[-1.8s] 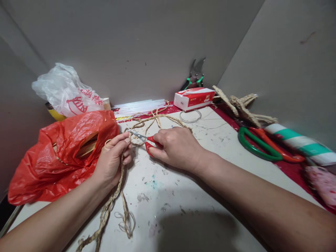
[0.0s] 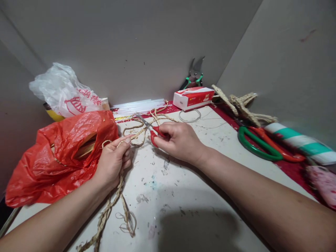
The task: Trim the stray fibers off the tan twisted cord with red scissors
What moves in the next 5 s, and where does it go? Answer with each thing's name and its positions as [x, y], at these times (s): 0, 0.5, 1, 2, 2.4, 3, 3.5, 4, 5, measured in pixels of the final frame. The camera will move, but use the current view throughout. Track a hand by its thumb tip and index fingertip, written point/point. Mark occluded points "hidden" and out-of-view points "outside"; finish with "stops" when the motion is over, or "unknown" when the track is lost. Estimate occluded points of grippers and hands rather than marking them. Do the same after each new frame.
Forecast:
small red-handled scissors: [151, 129] [144, 140] [149, 128] [168, 112] [166, 114] [157, 123] [145, 141] stops
tan twisted cord: [132, 139] [126, 144] [130, 140] [147, 148] [148, 150] [138, 140] [127, 139] [128, 139] [124, 152]
left hand: [133, 139]/[136, 137] [129, 138]/[127, 145] [133, 139]/[137, 134] [148, 152]/[149, 157] [148, 156]/[153, 148] [137, 143]/[143, 140] [129, 138]/[132, 143] [132, 139]/[134, 141] [130, 140]/[134, 140]
right hand: [155, 136]/[164, 143] [148, 148]/[154, 141] [148, 136]/[154, 147] [158, 120]/[167, 128] [155, 122]/[163, 130] [152, 130]/[162, 138] [149, 150]/[160, 151] [149, 150]/[159, 155] [150, 148]/[160, 149]

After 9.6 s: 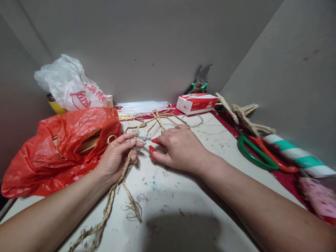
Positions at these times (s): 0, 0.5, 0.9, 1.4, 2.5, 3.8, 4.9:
small red-handled scissors: [149, 142] [150, 142] [152, 140] [151, 141] [150, 144] [160, 125] [168, 118]
tan twisted cord: [130, 153] [130, 151] [130, 150] [131, 151] [129, 148] [131, 153] [152, 150]
left hand: [137, 142]/[134, 135] [136, 142]/[135, 135] [135, 142]/[136, 134] [137, 142]/[137, 135] [135, 140]/[136, 135] [140, 141]/[141, 137] [153, 154]/[153, 152]
right hand: [153, 151]/[161, 148] [153, 148]/[162, 148] [153, 145]/[161, 148] [153, 147]/[162, 149] [153, 151]/[160, 148] [155, 132]/[166, 144] [159, 126]/[163, 129]

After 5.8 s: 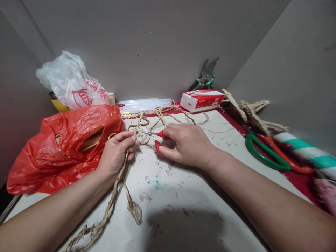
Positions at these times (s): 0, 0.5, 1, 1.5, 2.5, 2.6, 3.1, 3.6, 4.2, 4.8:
tan twisted cord: [128, 150] [129, 153] [128, 154] [128, 152] [135, 140] [138, 139] [133, 138] [135, 139] [137, 139] [131, 151]
left hand: [138, 137]/[136, 134] [141, 138]/[138, 134] [140, 139]/[138, 130] [140, 138]/[138, 130] [143, 140]/[139, 133] [145, 142]/[143, 133] [143, 140]/[136, 130] [142, 140]/[136, 134] [144, 141]/[140, 137] [142, 137]/[141, 135]

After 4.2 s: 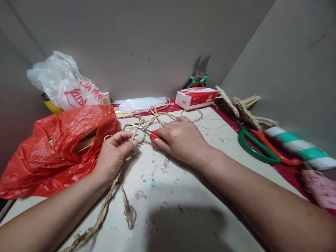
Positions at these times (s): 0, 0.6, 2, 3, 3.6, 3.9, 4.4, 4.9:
tan twisted cord: [132, 139] [126, 151] [127, 152] [125, 152] [126, 148] [128, 146] [131, 137] [131, 136]
left hand: [139, 140]/[134, 136] [136, 136]/[135, 135] [136, 138]/[133, 133] [133, 137]/[131, 136] [131, 136]/[133, 135] [135, 138]/[133, 132] [135, 137]/[129, 129] [134, 137]/[126, 126]
right hand: [153, 139]/[161, 141] [153, 146]/[159, 143] [155, 144]/[164, 145] [154, 144]/[164, 150] [156, 135]/[165, 144] [155, 138]/[164, 145] [152, 147]/[158, 141] [153, 145]/[159, 143]

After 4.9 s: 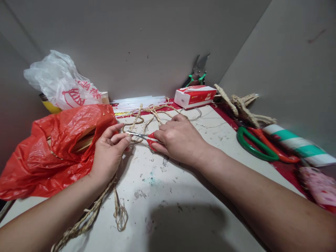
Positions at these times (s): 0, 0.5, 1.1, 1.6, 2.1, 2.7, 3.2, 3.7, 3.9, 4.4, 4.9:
small red-handled scissors: [147, 139] [144, 141] [146, 123] [194, 81] [221, 66] [166, 101] [153, 118] [150, 136] [147, 138] [147, 139] [145, 141]
tan twisted cord: [129, 136] [129, 140] [136, 139] [142, 133] [137, 158] [148, 147] [139, 145] [125, 146] stops
left hand: [132, 136]/[125, 126] [134, 139]/[126, 126] [137, 142]/[126, 125] [153, 149]/[149, 152] [55, 235]/[74, 193] [152, 157]/[146, 154] [135, 150]/[137, 144] [126, 145]/[127, 138] [127, 146]/[127, 139] [127, 143]/[127, 138] [126, 141]/[124, 138]
right hand: [152, 144]/[158, 142] [148, 147]/[157, 146] [145, 133]/[145, 138] [186, 81]/[181, 96] [212, 63]/[201, 77] [157, 114]/[163, 123] [149, 128]/[152, 135] [155, 144]/[159, 141] [151, 146]/[157, 140] [150, 144]/[159, 147] [149, 148]/[157, 145]

